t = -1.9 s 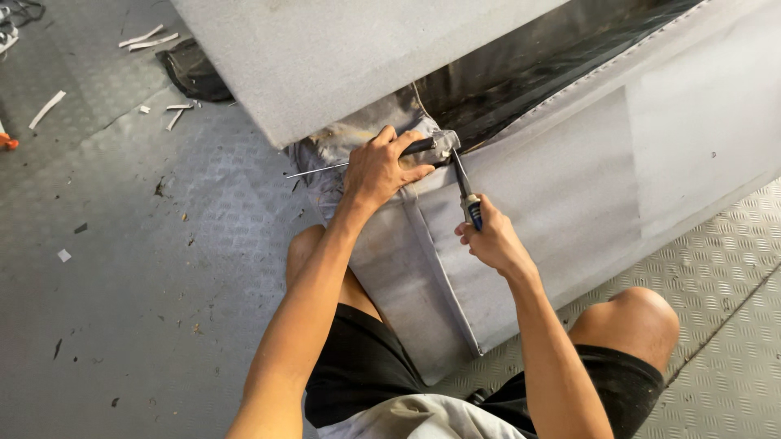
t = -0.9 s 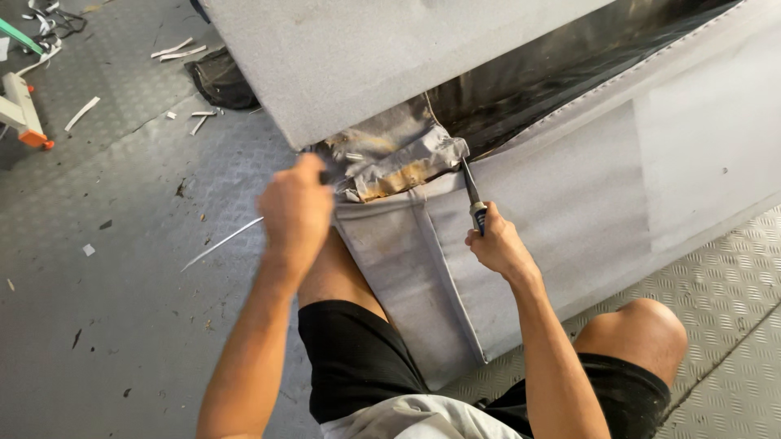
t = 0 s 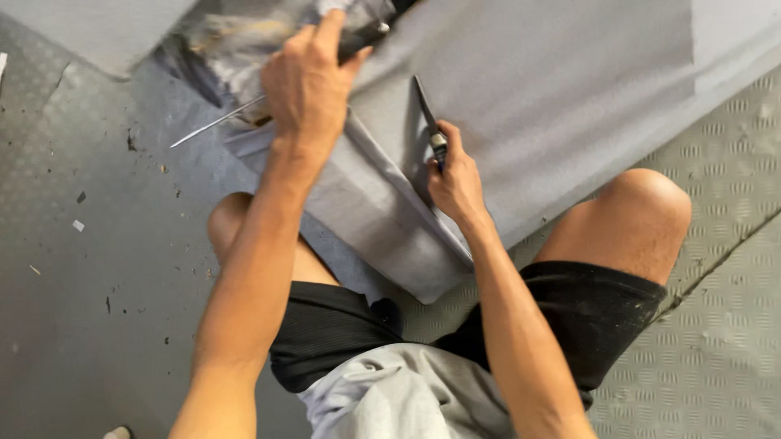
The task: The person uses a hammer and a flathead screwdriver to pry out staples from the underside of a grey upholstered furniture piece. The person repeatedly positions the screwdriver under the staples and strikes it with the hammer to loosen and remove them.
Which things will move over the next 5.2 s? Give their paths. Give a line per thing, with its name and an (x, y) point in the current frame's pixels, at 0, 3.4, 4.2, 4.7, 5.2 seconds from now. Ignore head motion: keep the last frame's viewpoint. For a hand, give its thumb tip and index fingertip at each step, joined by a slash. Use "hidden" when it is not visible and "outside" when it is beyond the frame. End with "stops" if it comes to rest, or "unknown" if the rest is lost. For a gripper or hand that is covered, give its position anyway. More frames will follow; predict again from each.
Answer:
long flathead screwdriver with black handle: (278, 90) hidden (222, 108) (224, 101) (249, 104)
needle-nose pliers with blue handles: (434, 132) (431, 150) (435, 149) stops
grey upholstery fabric flap: (256, 49) hidden (296, 48) (304, 45) (295, 37)
right hand: (433, 161)/(439, 121) (415, 171)/(421, 150) (421, 170)/(424, 151) stops

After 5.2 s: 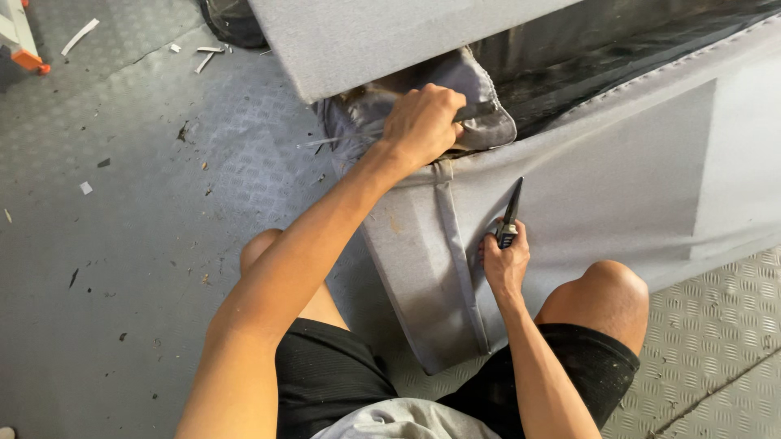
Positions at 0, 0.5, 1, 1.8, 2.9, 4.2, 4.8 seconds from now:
long flathead screwdriver with black handle: (390, 129) (380, 155) (358, 156) (368, 152) (519, 233) (542, 220) (531, 228)
needle-nose pliers with blue handles: (508, 223) (507, 224) (508, 225) (511, 225) (520, 201) (606, 297) (599, 305)
grey upholstery fabric flap: (458, 98) (444, 101) (446, 105) (440, 101) (436, 118) stops
left hand: (462, 129)/(457, 122) (445, 154)/(440, 134) (429, 144)/(432, 137) (438, 151)/(427, 133) (564, 270)/(558, 266) (603, 237)/(569, 239) (583, 255)/(569, 248)
right hand: (491, 235)/(498, 221) (491, 237)/(498, 223) (493, 238)/(501, 223) (493, 237)/(501, 224) (522, 243)/(507, 230) (585, 330)/(684, 310) (556, 327)/(649, 304)

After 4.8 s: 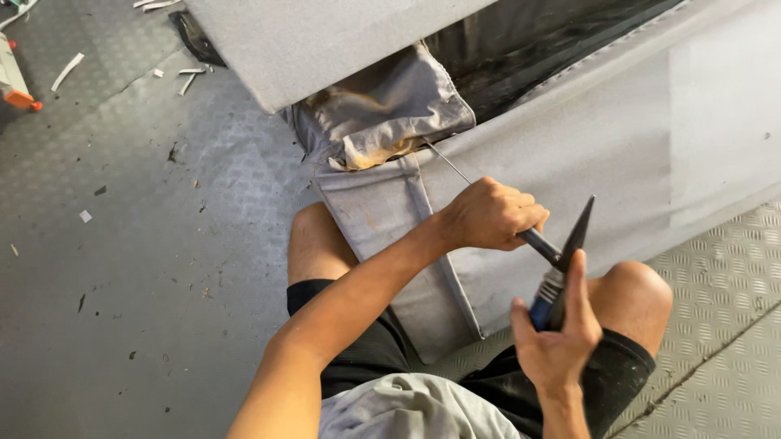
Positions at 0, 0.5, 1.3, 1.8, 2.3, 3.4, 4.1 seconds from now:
long flathead screwdriver with black handle: (494, 205) (474, 202) (479, 200) (474, 195) (483, 210) (363, 125) (362, 118)
needle-nose pliers with blue handles: (560, 268) (580, 280) (586, 282) (520, 272) (545, 290) (443, 175) (497, 186)
grey upholstery fabric flap: (388, 110) (388, 110) (388, 110) (388, 110) (388, 110) (388, 86) (391, 82)
left hand: (544, 224)/(531, 220) (502, 229)/(490, 232) (504, 223)/(490, 230) (497, 220)/(488, 225) (509, 229)/(499, 236) (426, 118)/(418, 113) (427, 110)/(414, 104)
right hand: (525, 295)/(602, 261) (530, 300)/(609, 271) (537, 297)/(621, 275) (506, 290)/(542, 260) (532, 292)/(569, 276) (448, 208)/(446, 166) (483, 203)/(485, 172)

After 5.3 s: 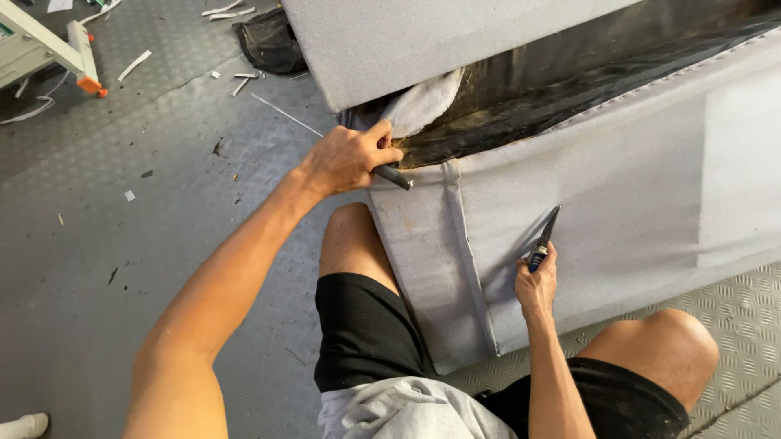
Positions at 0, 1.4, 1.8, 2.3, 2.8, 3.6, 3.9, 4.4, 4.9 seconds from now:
long flathead screwdriver with black handle: (334, 144) (405, 113) (326, 186) (339, 202) (333, 203) (337, 203) (329, 186) (365, 77) (383, 70)
needle-nose pliers with blue handles: (543, 244) (542, 244) (543, 246) (429, 199) (430, 205) stops
grey upholstery fabric flap: (415, 107) (426, 104) (407, 123) (413, 121) (408, 122) (405, 120) (421, 117) stops
left hand: (382, 158)/(395, 152) (455, 139)/(446, 135) (388, 187)/(396, 173) (384, 195)/(394, 173) (387, 200)/(391, 168) (385, 202)/(389, 170) (386, 168)/(378, 153) (378, 16)/(374, 73) (398, 9)/(394, 56)
right hand: (522, 261)/(549, 242) (521, 262)/(548, 242) (525, 261)/(550, 239) (443, 219)/(441, 184) (429, 228)/(436, 195) (432, 229)/(438, 210) (446, 229)/(445, 207) stops

